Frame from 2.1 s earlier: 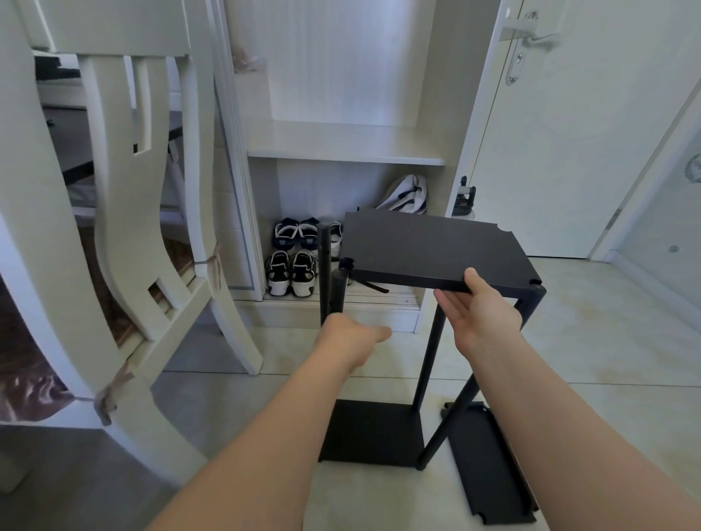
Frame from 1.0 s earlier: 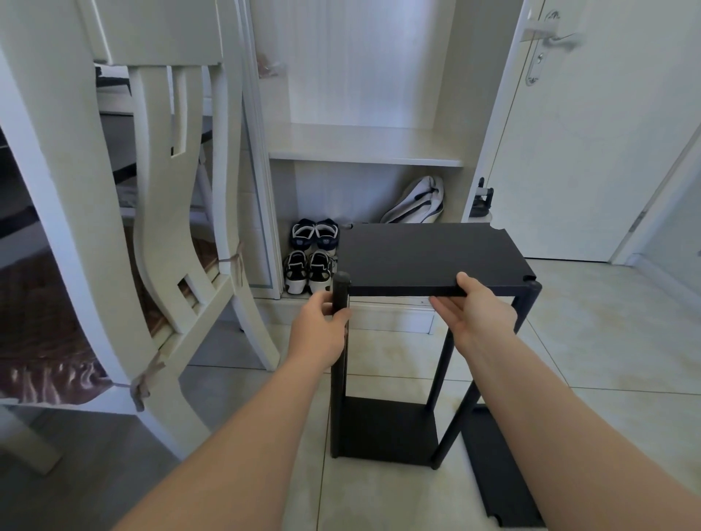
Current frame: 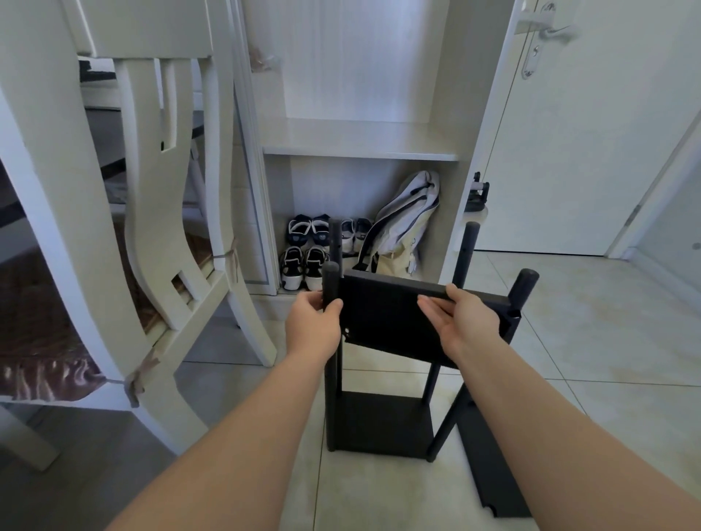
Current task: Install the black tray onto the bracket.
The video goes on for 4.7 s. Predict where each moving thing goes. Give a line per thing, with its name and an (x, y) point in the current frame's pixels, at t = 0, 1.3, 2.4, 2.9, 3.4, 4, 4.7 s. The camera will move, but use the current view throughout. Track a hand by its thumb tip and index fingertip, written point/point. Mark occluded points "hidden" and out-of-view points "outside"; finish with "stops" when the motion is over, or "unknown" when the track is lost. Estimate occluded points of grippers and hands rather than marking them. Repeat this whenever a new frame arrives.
black tray: (405, 317) (423, 309) (417, 285) (419, 285) (411, 284) (412, 281) (405, 280)
black four-pole bracket: (389, 370) (405, 358) (405, 358) (391, 360) (393, 356) (393, 356) (399, 351)
left hand: (336, 297)/(329, 291) (394, 298)/(392, 299) (380, 315)/(365, 342) (346, 293)/(342, 296) (369, 305)/(345, 323) (398, 300)/(398, 306) (389, 300)/(389, 305)
right hand: (442, 290)/(440, 294) (450, 299)/(442, 316) (448, 303)/(437, 310) (447, 305)/(438, 311) (439, 304)/(431, 310) (485, 302)/(480, 323) (512, 241)/(505, 244)

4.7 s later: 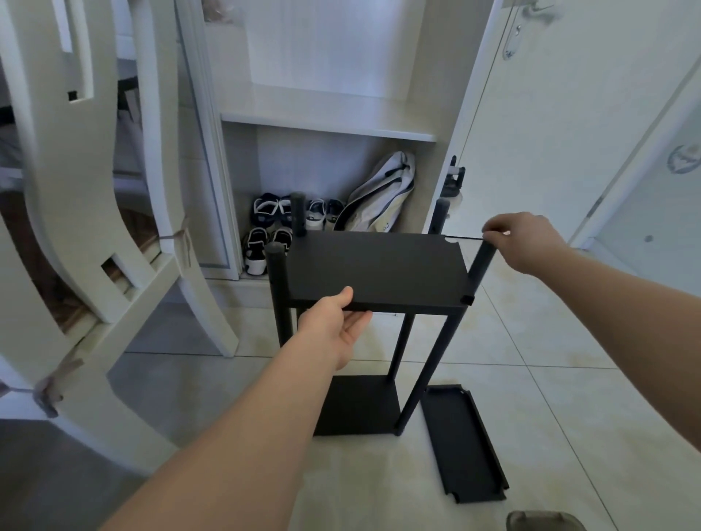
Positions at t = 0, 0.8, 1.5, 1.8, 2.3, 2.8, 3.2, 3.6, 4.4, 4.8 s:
black tray: (376, 270) (367, 274) (368, 273) (368, 274) (364, 297) (361, 342) (361, 344) (365, 346) (363, 344) (382, 384)
black four-pole bracket: (367, 348) (370, 357) (365, 354) (366, 357) (366, 357) (366, 357) (366, 357) (348, 386) (344, 342) (385, 353)
left hand: (358, 293)/(357, 298) (360, 290)/(351, 300) (358, 289)/(350, 299) (357, 291)/(349, 301) (354, 317)/(347, 323) (348, 361)/(341, 369) (307, 367)/(278, 396) (305, 345)/(293, 341) (335, 308)/(329, 287) (374, 340)/(373, 318)
right hand: (491, 230)/(483, 233) (496, 265)/(497, 265) (485, 274)/(484, 262) (440, 301)/(433, 317) (402, 318)/(399, 328) (393, 361)/(390, 369) (392, 366)/(390, 373) (397, 368)/(394, 377) (417, 324)/(408, 305) (436, 341)/(437, 321)

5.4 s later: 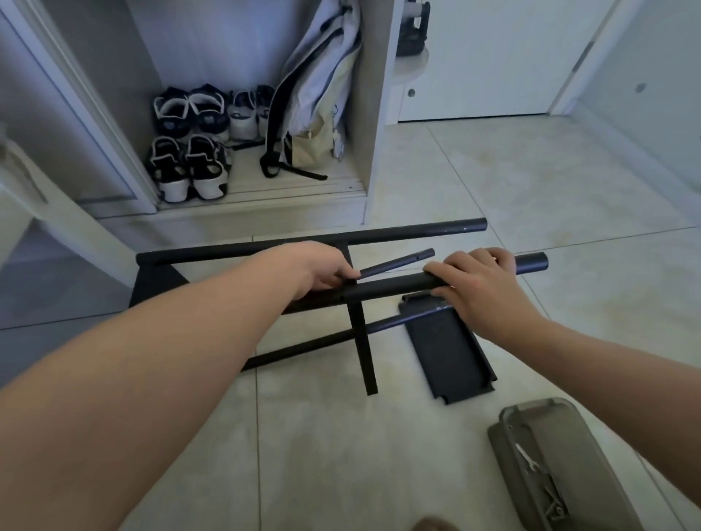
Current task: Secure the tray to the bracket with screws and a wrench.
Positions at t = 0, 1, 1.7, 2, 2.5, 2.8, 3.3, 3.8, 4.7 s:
black tray: (357, 317) (340, 290) (313, 300) (277, 308) (333, 316) (412, 309) (403, 305) (327, 307) (334, 304)
black four-pole bracket: (340, 293) (321, 309) (297, 317) (261, 324) (313, 338) (392, 327) (383, 320) (308, 322) (317, 315)
left hand: (359, 277)/(351, 276) (344, 293)/(338, 283) (315, 301)/(306, 300) (273, 309)/(273, 307) (336, 318)/(330, 317) (432, 306)/(418, 308) (417, 301)/(411, 299) (330, 304)/(321, 298) (340, 293)/(332, 296)
right hand: (439, 289)/(434, 271) (402, 304)/(410, 297) (370, 316)/(384, 313) (327, 325)/(343, 319) (396, 336)/(406, 334) (491, 320)/(491, 315) (482, 312)/(488, 318) (388, 312)/(401, 316) (404, 305)/(405, 304)

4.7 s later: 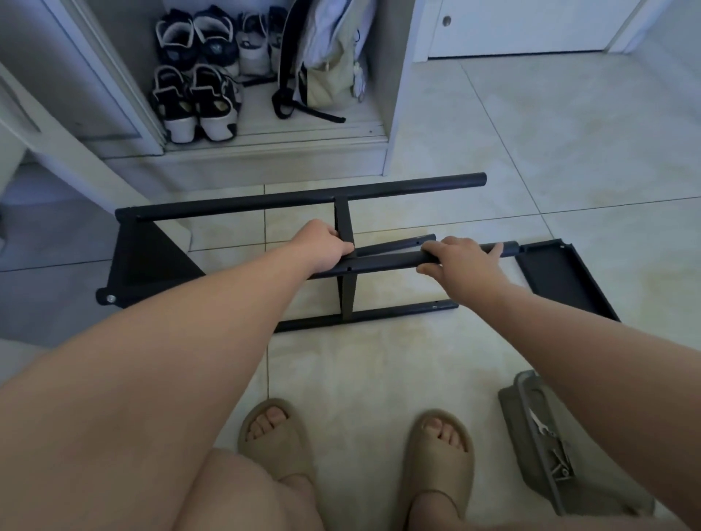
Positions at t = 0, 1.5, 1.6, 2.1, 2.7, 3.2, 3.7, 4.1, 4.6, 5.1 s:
black four-pole bracket: (329, 269) (321, 254) (321, 254) (321, 254) (321, 254) (321, 254) (321, 254) (330, 274) stops
translucent plastic hardware box: (570, 451) (557, 395) (551, 391) (552, 389) (542, 407) stops
silver screw: hidden hidden hidden hidden (569, 369) (410, 277) (355, 269) (351, 270) (349, 276) (349, 277)
left hand: (353, 245)/(344, 247) (493, 386)/(493, 378) (488, 382)/(489, 377) (491, 379)/(488, 372) (473, 351)/(456, 348) (352, 275)/(347, 282) (324, 237)/(319, 255) (353, 248)/(343, 267) (353, 253)/(335, 266) (351, 257)/(339, 261)
right hand: (422, 260)/(423, 259) (555, 398)/(539, 383) (554, 399)/(538, 380) (548, 396)/(537, 393) (580, 359)/(569, 359) (433, 276)/(423, 276) (371, 272)/(367, 272) (365, 270)/(363, 271) (357, 275)/(357, 277) (358, 278)/(359, 279)

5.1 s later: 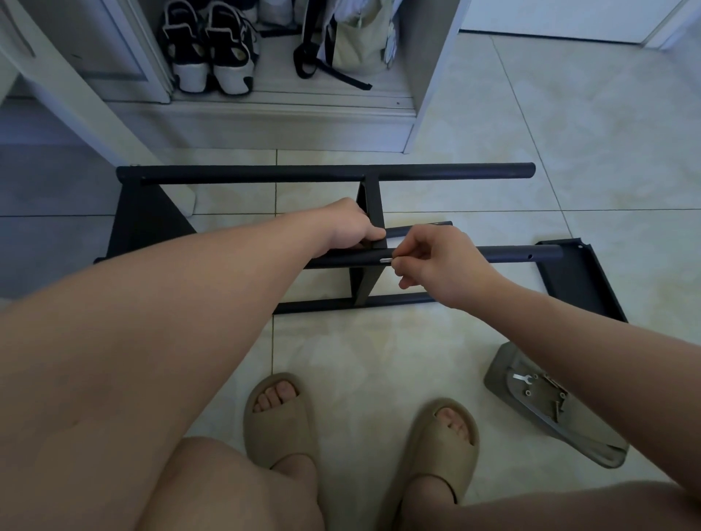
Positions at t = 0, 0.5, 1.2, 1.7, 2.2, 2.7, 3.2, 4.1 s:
left hand: (383, 237)/(368, 241) (384, 232)/(367, 241) (385, 231)/(370, 241) (381, 232)/(368, 244) (358, 248)/(368, 260) (354, 261)/(374, 263) stops
right hand: (397, 262)/(398, 264) (387, 267)/(387, 272) (381, 260)/(384, 264) (384, 264)/(384, 267) (385, 265)/(375, 263) (383, 266)/(374, 257) (390, 269)/(397, 269) (386, 267)/(390, 268)

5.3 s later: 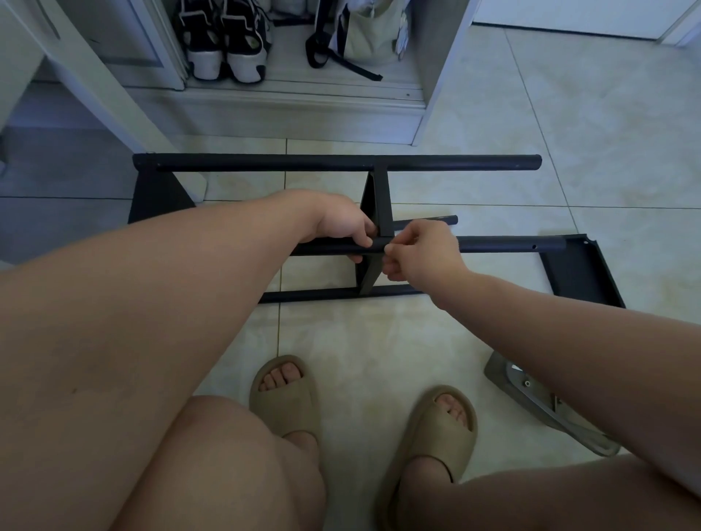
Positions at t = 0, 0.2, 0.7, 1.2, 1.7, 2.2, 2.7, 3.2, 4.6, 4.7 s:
black tray: (380, 228) (379, 228) (379, 245) (379, 245) (379, 245) (379, 245) (379, 245) (379, 245) (404, 268) (412, 276)
black four-pole bracket: (345, 246) (343, 245) (338, 225) (338, 225) (338, 225) (338, 225) (338, 225) (338, 225) (368, 287) (374, 296)
translucent plastic hardware box: (550, 403) (550, 403) (550, 403) (550, 403) (564, 380) (568, 380) (561, 392) stops
small metal nut: (527, 383) (527, 383) (527, 383) (527, 383) (527, 383) (530, 364) (537, 331) (550, 261) hidden hidden
left hand: (364, 245)/(374, 241) (363, 243)/(378, 242) (418, 228)/(413, 196) (570, 370)/(594, 323) (518, 361)/(523, 324) (517, 359)/(526, 324) (526, 311)/(495, 320) (483, 192)/(514, 257) (418, 245)/(392, 269) (426, 256)/(401, 279)
right hand: (393, 247)/(395, 251) (389, 240)/(409, 233) (453, 270)/(458, 232) (600, 380)/(604, 335) (545, 387)/(538, 372) (533, 386)/(526, 379) (596, 345)/(595, 341) (524, 265)/(508, 255) (407, 289)/(433, 305) (416, 303)/(446, 316)

